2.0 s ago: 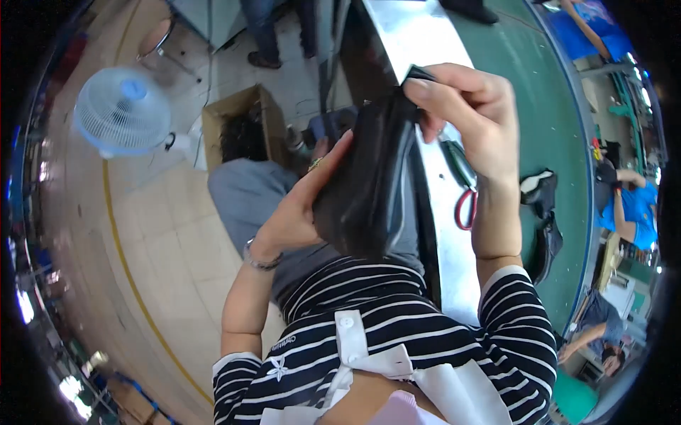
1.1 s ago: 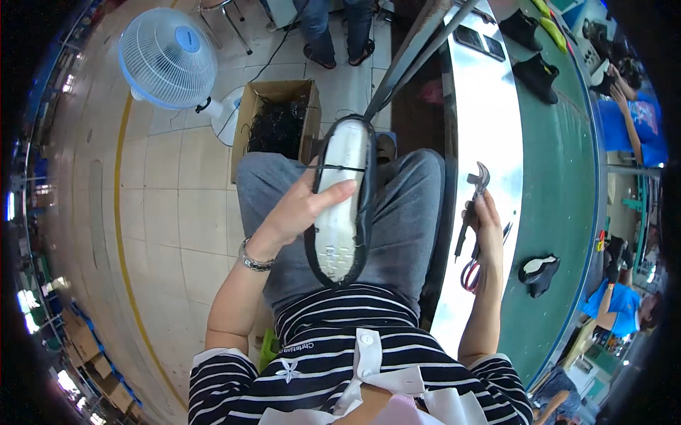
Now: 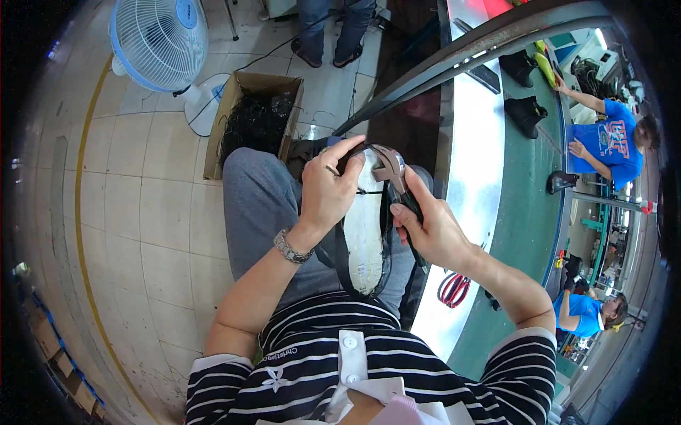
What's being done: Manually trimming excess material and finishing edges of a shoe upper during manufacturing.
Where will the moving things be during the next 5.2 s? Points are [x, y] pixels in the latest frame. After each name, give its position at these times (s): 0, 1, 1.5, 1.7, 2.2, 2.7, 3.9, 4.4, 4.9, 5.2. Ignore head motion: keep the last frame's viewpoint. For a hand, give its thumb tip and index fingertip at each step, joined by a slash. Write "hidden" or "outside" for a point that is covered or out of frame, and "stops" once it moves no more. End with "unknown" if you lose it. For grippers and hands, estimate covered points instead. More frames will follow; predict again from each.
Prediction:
black ankle boot with white insole: [364, 221] [374, 217] [355, 216] [352, 213] [341, 211] [353, 210] [336, 207] [377, 178] [380, 133] [387, 149]
green-handled lasting pliers: [398, 183] [389, 158] [418, 178] [462, 204] [457, 229] [457, 229] [457, 229] [460, 216] [474, 202] [459, 178]
red-handled scissors: [454, 287] [454, 287] [454, 287] [454, 287] [458, 277] [428, 286] [461, 277] stops
short black string: [369, 191] [369, 191] [369, 191] [369, 191] [369, 191] [365, 186] [253, 91] hidden hidden hidden
left hand: [357, 157]/[358, 142] [363, 157]/[361, 137] [358, 162]/[362, 129] [361, 156]/[371, 135] [359, 148]/[364, 131] [357, 187]/[348, 163] [255, 104]/[236, 83] [432, 207]/[430, 173] [423, 101]/[400, 102] [400, 183]/[413, 134]
right hand: [396, 208]/[399, 168] [401, 185]/[396, 133] [413, 203]/[423, 153] [450, 217]/[473, 195] [449, 287]/[460, 286] [450, 323]/[396, 293] [462, 267]/[470, 263] [450, 214]/[464, 206] [463, 202]/[465, 168] [446, 180]/[435, 157]

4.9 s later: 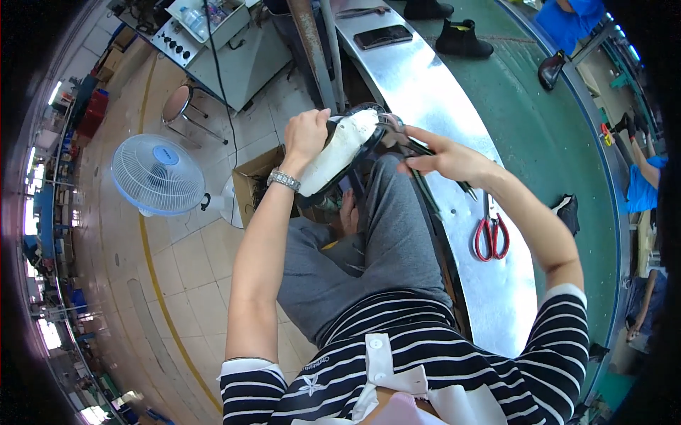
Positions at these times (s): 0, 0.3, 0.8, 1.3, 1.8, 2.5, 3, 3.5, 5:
black ankle boot with white insole: [340, 152] [353, 160] [365, 166] [366, 169] [368, 171] [364, 167] [361, 167] [357, 167] [357, 224]
green-handled lasting pliers: [413, 154] [386, 145] [384, 156] [379, 96] [372, 121] [357, 144] [335, 138] [322, 158] [309, 236]
left hand: [329, 110]/[320, 123] [359, 182]/[339, 139] [366, 185]/[350, 150] [365, 184]/[350, 151] [364, 183]/[350, 152] [361, 178]/[355, 159] [327, 186]/[317, 154] [329, 196]/[317, 162] [315, 244]/[310, 224]
right hand: [409, 161]/[401, 130] [381, 154]/[370, 142] [406, 173]/[385, 139] [382, 126]/[389, 83] [389, 147]/[382, 106] [382, 170]/[368, 129] [367, 164]/[347, 118] [352, 181]/[334, 138] [352, 248]/[314, 224]

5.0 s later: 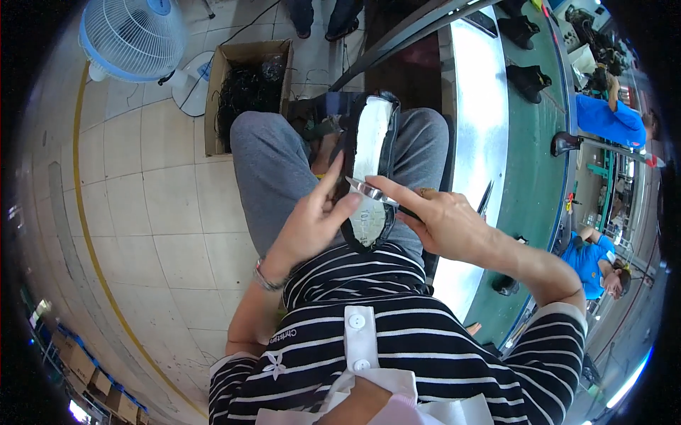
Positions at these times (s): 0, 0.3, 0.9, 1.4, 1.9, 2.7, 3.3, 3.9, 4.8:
black ankle boot with white insole: [368, 172] [368, 170] [358, 173] [359, 166] [368, 161] [368, 166] [362, 161] [357, 159] [316, 138]
green-handled lasting pliers: [385, 199] [390, 196] [381, 122] [366, 150] [391, 204] [357, 196] [351, 196] [348, 257] [491, 182]
left hand: [352, 194]/[344, 163] [358, 152]/[357, 126] [365, 153]/[351, 120] [365, 179]/[344, 129] [327, 168]/[366, 169] [361, 200]/[345, 154] [342, 194]/[334, 160] [368, 243]/[329, 155] [258, 172]/[273, 155]
right hand: [405, 219]/[374, 177] [407, 218]/[381, 176] [394, 146]/[372, 93] [394, 175]/[364, 124] [419, 215]/[354, 203] [399, 208]/[357, 174] [386, 204]/[348, 168] [377, 252]/[329, 247] [432, 193]/[454, 164]

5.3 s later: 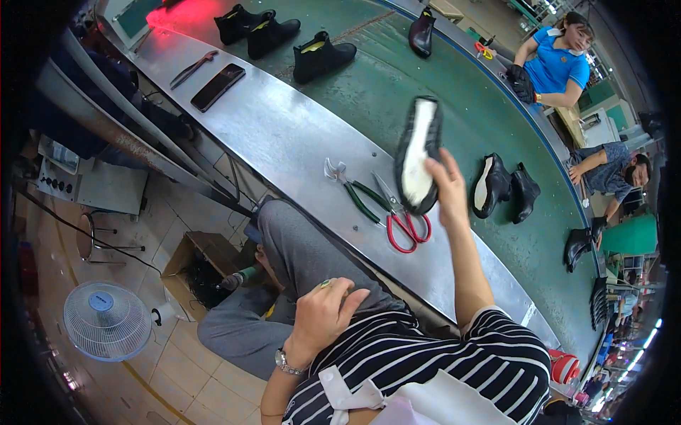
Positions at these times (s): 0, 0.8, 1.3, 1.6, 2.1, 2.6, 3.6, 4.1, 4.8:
black ankle boot with white insole: [418, 154] [445, 171] stops
green-handled lasting pliers: [356, 189] [356, 189] [356, 189] [350, 182] [342, 174] [247, 275] [216, 275] [213, 280] [187, 284]
black ankle boot with white insole: [322, 58] [327, 63] [285, 228] [263, 291] [248, 324] [256, 305] [255, 300] [254, 303] [253, 305]
left hand: [366, 295]/[353, 293] [317, 312]/[307, 308] [300, 284]/[240, 233] [295, 325]/[235, 289] [237, 334]/[239, 318] [225, 298]/[211, 287] [203, 274]/[199, 261] [205, 278]/[200, 264] [204, 282]/[195, 267]
right hand: [428, 162]/[436, 150] [299, 66]/[306, 66] [258, 144]/[293, 157] [255, 202]/[245, 191] [353, 184]/[354, 162] [262, 271]/[251, 246] [250, 272]/[220, 258] [248, 273]/[208, 258] [218, 275]/[171, 262]

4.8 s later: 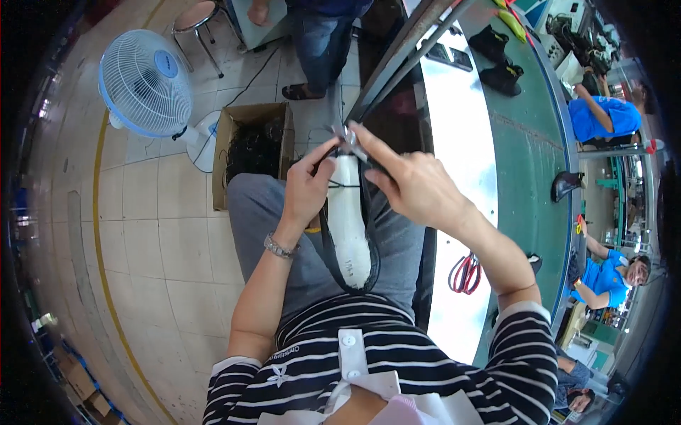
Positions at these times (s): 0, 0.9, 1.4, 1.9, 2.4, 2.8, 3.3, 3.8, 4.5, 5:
green-handled lasting pliers: [360, 149] [454, 205] [454, 205] [454, 205] [454, 205] [454, 205] [466, 192] [441, 160] [425, 164] [426, 139]
red-handled scissors: [466, 271] [470, 260] [457, 251] [383, 250] [475, 231] [479, 225] [473, 225] stops
black ankle boot with white insole: [349, 221] [347, 218] [352, 220] [349, 218] [348, 218] [348, 218] [392, 174] [370, 139] [387, 162] [383, 158]
short black string: [344, 185] [344, 185] [344, 185] [342, 182] [321, 182] [218, 122] hidden hidden hidden hidden
left hand: [332, 160]/[335, 139] [337, 149]/[341, 139] [326, 177]/[323, 149] [337, 184]/[334, 185] [298, 173]/[298, 174] [240, 137]/[230, 124] [421, 179]/[414, 151] [383, 97]/[367, 101] [383, 185]/[392, 142] [387, 174]/[391, 138]
right hand: [376, 172]/[360, 118] [466, 246]/[478, 236] [453, 278]/[442, 257] [388, 255]/[380, 288] [464, 243]/[475, 236] [464, 213]/[478, 207] [463, 190]/[462, 185] [434, 170]/[428, 141] [423, 192]/[430, 155] [430, 160]/[430, 121]

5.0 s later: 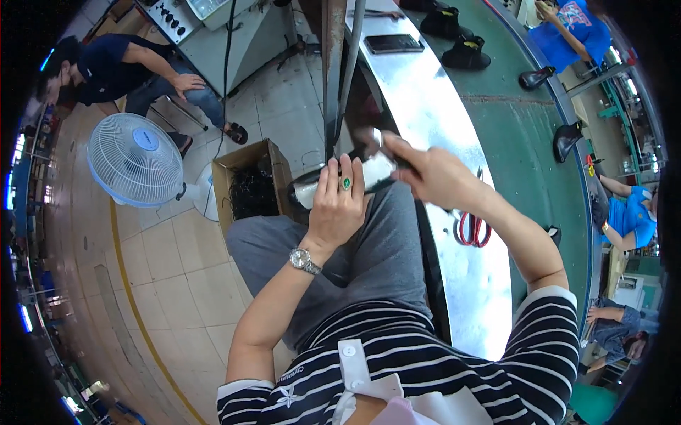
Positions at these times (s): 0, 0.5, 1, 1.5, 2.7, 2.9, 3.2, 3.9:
green-handled lasting pliers: [385, 151] [395, 153] [370, 137] [362, 163] [310, 169] [303, 165] [321, 163] [303, 266]
black ankle boot with white insole: [356, 178] [357, 176] [354, 176] [350, 176] [335, 178] [328, 182] [332, 186] [299, 246]
left hand: [366, 192]/[357, 158] [367, 190]/[356, 159] [370, 192]/[357, 162] [349, 193]/[335, 161] [325, 205]/[308, 172] [323, 208]/[306, 178] [314, 210]/[296, 165] [277, 248]/[278, 244]
right hand: [399, 168]/[389, 129] [397, 170]/[395, 138] [388, 168]/[386, 123] [387, 181]/[371, 140] [343, 186]/[331, 140] [339, 187]/[324, 139] [356, 174]/[340, 140] [342, 265]/[321, 226]

